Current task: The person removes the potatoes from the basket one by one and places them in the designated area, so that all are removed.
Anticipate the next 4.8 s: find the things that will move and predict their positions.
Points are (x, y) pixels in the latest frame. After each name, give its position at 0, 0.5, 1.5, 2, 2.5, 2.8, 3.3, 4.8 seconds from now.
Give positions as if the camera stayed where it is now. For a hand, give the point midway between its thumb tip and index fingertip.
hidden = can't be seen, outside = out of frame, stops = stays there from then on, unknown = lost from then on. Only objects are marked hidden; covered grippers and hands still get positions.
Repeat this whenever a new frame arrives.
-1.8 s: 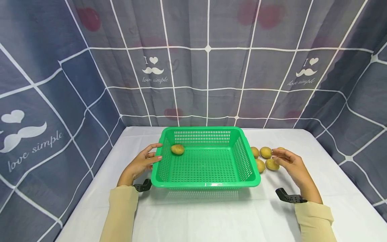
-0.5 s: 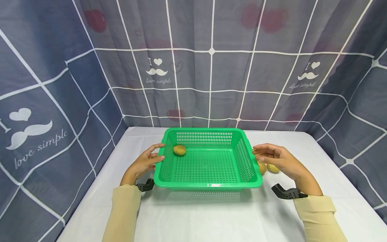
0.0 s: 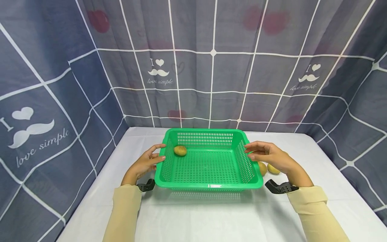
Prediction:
right hand: (247, 154) (238, 149) (217, 141) (208, 139) (199, 137) (194, 138) (188, 140) (179, 151)

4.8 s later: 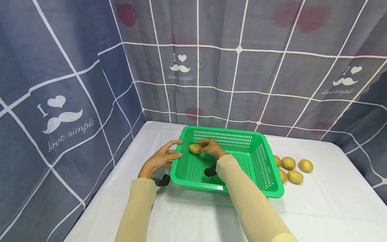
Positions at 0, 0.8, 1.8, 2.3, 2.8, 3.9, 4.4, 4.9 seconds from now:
yellow-brown potato: (195, 149) (197, 151) (199, 146) (205, 142) (213, 141) (231, 137) (237, 138) (246, 140)
right hand: (195, 149) (196, 152) (198, 147) (205, 144) (213, 142) (231, 138) (238, 139) (246, 141)

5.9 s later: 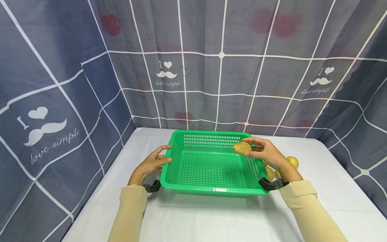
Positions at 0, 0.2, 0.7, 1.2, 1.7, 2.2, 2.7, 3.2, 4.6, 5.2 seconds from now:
yellow-brown potato: (242, 148) (244, 148) (250, 148) (257, 148) (265, 150) (272, 154) (278, 157) (285, 161) (294, 167) (299, 170)
right hand: (244, 149) (246, 149) (251, 149) (258, 149) (266, 152) (273, 155) (280, 158) (287, 162) (298, 169) (302, 173)

